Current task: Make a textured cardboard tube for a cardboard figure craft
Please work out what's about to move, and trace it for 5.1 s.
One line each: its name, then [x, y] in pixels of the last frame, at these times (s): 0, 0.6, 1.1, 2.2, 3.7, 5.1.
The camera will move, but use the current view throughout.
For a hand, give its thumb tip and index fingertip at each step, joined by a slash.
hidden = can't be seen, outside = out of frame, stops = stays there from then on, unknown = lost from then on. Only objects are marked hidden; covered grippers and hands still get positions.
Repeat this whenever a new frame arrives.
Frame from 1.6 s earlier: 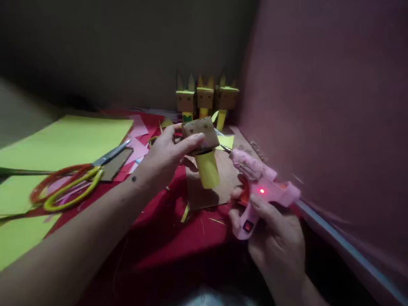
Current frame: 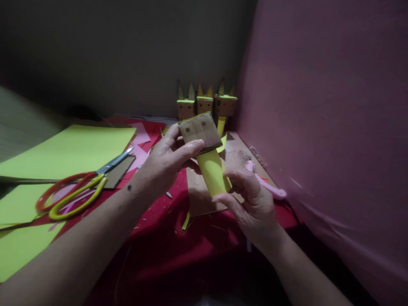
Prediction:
pink hot glue gun: [263, 182] [263, 182] [263, 182] [263, 182] [263, 182] [243, 205]
earless box-head figure with yellow tube body: [207, 152] [207, 154] [208, 156] [210, 159] [210, 163] [208, 162]
left hand: [203, 141]/[202, 130] [206, 145]/[204, 130] [205, 146]/[203, 133] [214, 158]/[199, 127] [215, 161]/[201, 131] [211, 155]/[200, 131]
right hand: [216, 197]/[225, 177] [216, 199]/[223, 179] [217, 203]/[225, 174] [217, 190]/[217, 166] [208, 198]/[213, 163] [242, 215]/[234, 191]

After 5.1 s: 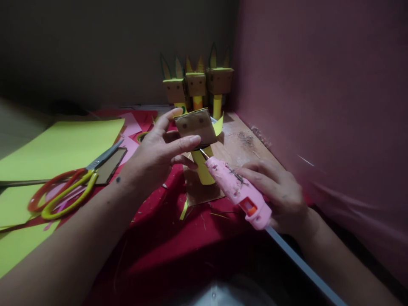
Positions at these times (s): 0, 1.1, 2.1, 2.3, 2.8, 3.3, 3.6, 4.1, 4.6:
pink hot glue gun: [241, 191] [241, 190] [248, 189] [252, 189] [256, 158] [269, 167] stops
earless box-head figure with yellow tube body: [200, 146] [200, 148] [200, 148] [199, 148] [193, 140] [193, 138] [194, 141] stops
left hand: [201, 137]/[188, 110] [202, 138]/[190, 112] [200, 138]/[195, 119] [200, 137]/[196, 119] [192, 130]/[185, 109] [190, 127]/[180, 99] [193, 129]/[188, 108] [197, 133]/[193, 114] [197, 133]/[193, 117]
right hand: [242, 203]/[231, 176] [240, 196]/[234, 175] [245, 196]/[242, 173] [248, 199]/[245, 175] [270, 169]/[264, 160] [204, 182]/[214, 149] [211, 179]/[218, 167] [213, 178]/[215, 170] [213, 178]/[217, 165]

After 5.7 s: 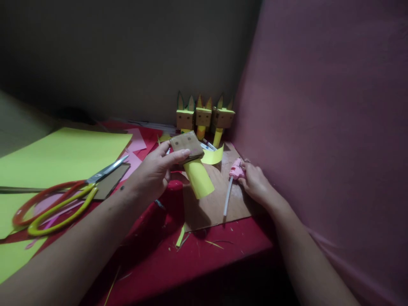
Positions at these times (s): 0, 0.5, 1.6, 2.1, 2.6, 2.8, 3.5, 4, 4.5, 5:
pink hot glue gun: [237, 170] hidden hidden hidden hidden hidden [254, 183] stops
earless box-head figure with yellow tube body: [192, 162] [197, 168] [199, 174] [203, 165] [219, 146] [215, 149] [207, 154] stops
left hand: [192, 151]/[192, 141] [195, 154]/[195, 146] [198, 160]/[195, 145] [188, 146]/[181, 141] [193, 163]/[185, 166] [196, 165]/[190, 168] [194, 169]/[193, 168] [188, 165]/[187, 163] [182, 160]/[185, 160] [183, 159]/[186, 159]
right hand: [241, 178]/[240, 165] [208, 210]/[214, 144] [222, 173]/[221, 138] [217, 142]/[214, 139] [240, 141]/[242, 135] [235, 145]/[241, 129] [225, 153]/[235, 129] [225, 156]/[233, 132] stops

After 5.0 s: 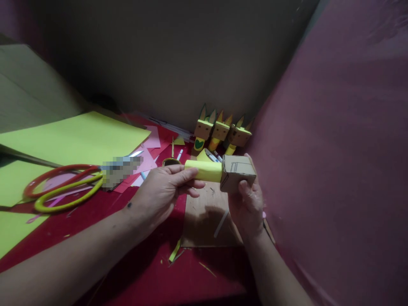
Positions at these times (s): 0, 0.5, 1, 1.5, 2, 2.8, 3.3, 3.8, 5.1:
earless box-head figure with yellow tube body: [222, 173] [222, 172] [227, 180] [219, 182] [219, 183] [217, 183] [217, 183] [218, 179] [216, 175]
left hand: [199, 170]/[201, 171] [198, 171]/[202, 172] [183, 156]/[182, 156] [194, 169]/[194, 166] [206, 188]/[204, 175] [200, 200]/[206, 188] [200, 202]/[207, 189] [193, 197]/[197, 190] [196, 212]/[199, 218]
right hand: [241, 180]/[251, 154] [242, 179]/[250, 152] [230, 178]/[244, 158] [210, 191]/[228, 158] [221, 195]/[233, 157] [210, 202]/[213, 169] [206, 201]/[205, 183] [209, 195]/[210, 179] [249, 172]/[248, 172]

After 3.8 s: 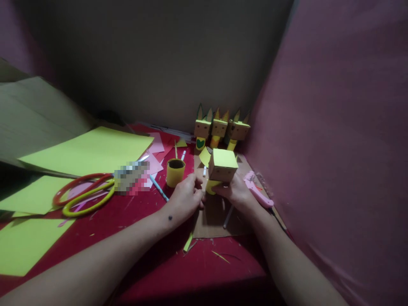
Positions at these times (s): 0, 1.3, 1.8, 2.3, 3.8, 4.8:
earless box-head figure with yellow tube body: [221, 172] [218, 169] [218, 169] [218, 169] [226, 159] [223, 158]
short yellow cardboard tube: [175, 173] [175, 173] [175, 173] [176, 173] [183, 152] [187, 151]
left hand: [200, 193]/[203, 185] [204, 206]/[208, 211] [192, 160]/[188, 162] [182, 183]/[181, 164] [187, 155]/[185, 152] [188, 159]/[184, 154]
right hand: [215, 189]/[214, 173] [250, 162]/[249, 162] [253, 161]/[248, 172] [224, 174]/[237, 152] [219, 170]/[226, 157] [217, 170]/[226, 156]

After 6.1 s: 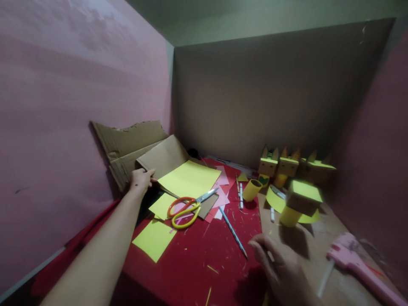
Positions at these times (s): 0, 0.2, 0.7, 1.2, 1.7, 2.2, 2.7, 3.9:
rectangular corrugated cardboard sheet: [163, 157] [160, 150] [230, 177] [242, 208] [229, 192] [233, 196] [230, 201] [221, 173]
left hand: [155, 166]/[151, 165] [153, 163]/[152, 165] [206, 196]/[199, 202] unknown
right hand: [254, 244]/[253, 251] [257, 243]/[255, 252] [263, 231]/[252, 223] [268, 235]/[257, 217] [260, 241]/[249, 232] [261, 232]/[256, 233] [261, 235]/[257, 237] [264, 220]/[265, 235]

